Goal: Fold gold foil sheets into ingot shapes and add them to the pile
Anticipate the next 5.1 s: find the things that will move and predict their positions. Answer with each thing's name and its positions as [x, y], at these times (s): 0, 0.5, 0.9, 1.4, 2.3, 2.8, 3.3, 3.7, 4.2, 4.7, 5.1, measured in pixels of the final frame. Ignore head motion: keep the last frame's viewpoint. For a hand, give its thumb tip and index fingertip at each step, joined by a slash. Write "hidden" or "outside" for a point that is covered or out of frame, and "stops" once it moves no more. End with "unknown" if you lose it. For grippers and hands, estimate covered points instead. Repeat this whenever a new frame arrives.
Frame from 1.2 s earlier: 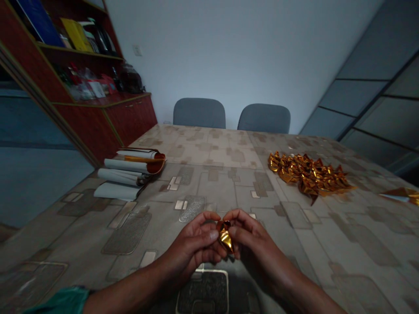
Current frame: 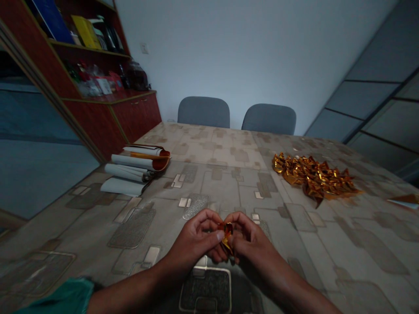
folded gold foil ingot: [227, 240] [227, 238] [224, 242] [224, 245] [222, 245] [224, 243] [221, 245] [222, 245] [222, 245] [228, 229] [220, 225]
left hand: [227, 231]/[220, 226] [228, 231]/[222, 225] [229, 237]/[221, 228] [228, 240]/[221, 230] [227, 239]/[221, 227] [225, 231]/[223, 227] [229, 238]/[220, 229] [229, 238]/[221, 231] [232, 243]/[224, 232] [226, 245]/[226, 218] [228, 243]/[225, 223]
right hand: [220, 236]/[224, 229] [225, 232]/[226, 228] [225, 233]/[225, 231] [229, 234]/[225, 227] [228, 239]/[227, 229] [231, 238]/[227, 227] [228, 241]/[224, 230] [229, 241]/[225, 231] [227, 241]/[222, 230] [235, 230]/[229, 220] [234, 220]/[230, 220]

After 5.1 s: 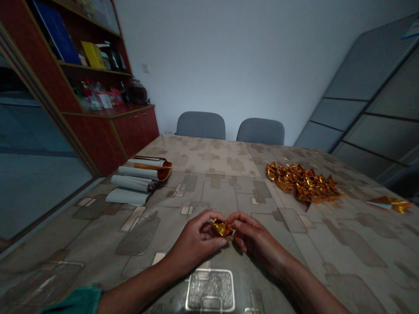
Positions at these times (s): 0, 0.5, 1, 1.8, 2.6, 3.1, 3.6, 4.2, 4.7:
folded gold foil ingot: [221, 228] [222, 230] [225, 232] [223, 230] [224, 236] [223, 234] [224, 230] [224, 238] [226, 244]
left hand: [229, 244]/[226, 227] [227, 243]/[224, 230] [228, 243]/[225, 230] [227, 243]/[221, 229] [225, 239]/[222, 235] [229, 244]/[227, 226] [224, 229]/[224, 220] [226, 233]/[230, 225] [229, 241]/[231, 230]
right hand: [234, 223]/[230, 224] [230, 241]/[225, 237] [228, 241]/[225, 239] [229, 240]/[224, 230] [233, 242]/[230, 243] [231, 239]/[228, 235] [230, 244]/[229, 238] [233, 234]/[235, 246] [229, 236]/[227, 250]

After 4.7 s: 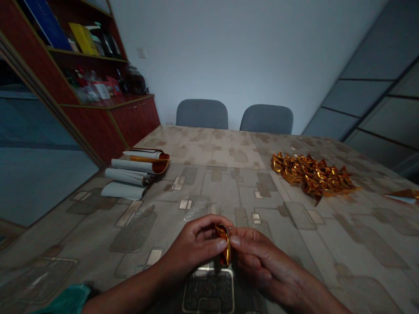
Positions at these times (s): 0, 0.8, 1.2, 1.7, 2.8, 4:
folded gold foil ingot: [225, 244] [230, 235] [225, 229] [223, 225] [309, 184] [302, 184]
left hand: [228, 242]/[231, 228] [224, 239]/[231, 219] [230, 249]/[228, 220] [228, 240]/[226, 219] [219, 228]/[224, 213] [218, 221]/[224, 218]
right hand: [229, 236]/[227, 250] [239, 231]/[243, 239] [236, 224]/[238, 243] [230, 238]/[227, 233] [308, 188]/[304, 187] [321, 180]/[316, 183]

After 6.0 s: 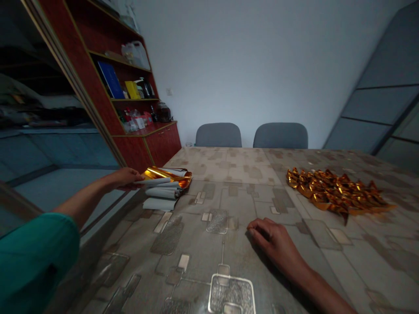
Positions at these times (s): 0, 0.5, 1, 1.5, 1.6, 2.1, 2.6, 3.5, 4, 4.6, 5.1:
gold foil sheet with white back: [156, 174] [221, 207] [235, 230] [250, 239] [250, 240] [253, 241] [249, 239] [250, 240] [252, 237] [248, 235] [247, 235]
left hand: [149, 170]/[146, 173] [209, 220]/[210, 222] [221, 251]/[232, 247] [228, 247]/[230, 254] [227, 245]/[233, 243] [235, 251]/[250, 237] [250, 301]/[257, 245] [248, 309]/[256, 254] [242, 308]/[254, 252] [240, 302]/[252, 249] [218, 285]/[233, 244]
right hand: [252, 229]/[249, 237] [249, 237]/[244, 207] [255, 239]/[246, 242] [273, 250]/[273, 261] [270, 245]/[273, 258] [260, 237]/[269, 245] [263, 230]/[270, 241] [259, 225]/[270, 237] [276, 224]/[273, 220] [260, 263]/[253, 250] [272, 265]/[265, 252]

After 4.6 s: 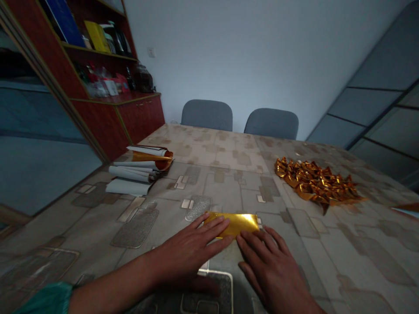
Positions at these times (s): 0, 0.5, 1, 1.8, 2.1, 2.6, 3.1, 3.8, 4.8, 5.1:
left hand: [217, 295]/[234, 239] [194, 279]/[215, 235] [232, 283]/[236, 242] [214, 248]/[225, 239] [215, 246]/[224, 238] [215, 233]/[219, 230] [210, 231]/[212, 234] [209, 230]/[208, 235] stops
right hand: [243, 256]/[236, 240] [255, 258]/[248, 243] [255, 256]/[247, 244] [254, 247]/[247, 239] [237, 255]/[234, 250] [230, 243]/[230, 240] [236, 238]/[234, 245] [232, 244]/[233, 257] [231, 233]/[230, 247] [231, 232]/[229, 240]

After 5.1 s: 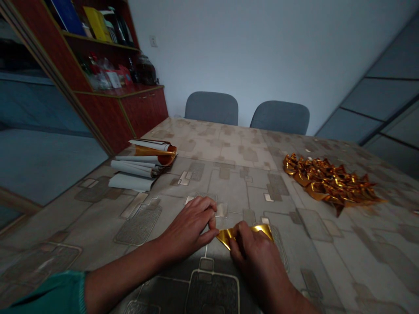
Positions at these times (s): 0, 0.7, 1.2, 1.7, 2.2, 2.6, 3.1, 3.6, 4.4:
gold foil sheet with white back: [240, 233] [256, 232] [244, 235] [245, 236] [246, 232] [245, 231] [247, 233] stops
left hand: [214, 229]/[211, 231] [224, 244]/[227, 244] [220, 262]/[243, 253] [217, 261]/[242, 255] [213, 259]/[239, 252] [208, 260]/[237, 250] [210, 260]/[237, 252] [208, 256]/[230, 246] [221, 296]/[235, 252]
right hand: [237, 232]/[235, 240] [233, 238]/[230, 241] [246, 259]/[234, 264] [250, 271]/[230, 255] [241, 248]/[227, 235] [242, 249]/[229, 230] [243, 250]/[229, 226] [248, 273]/[233, 257] [244, 280]/[232, 257]

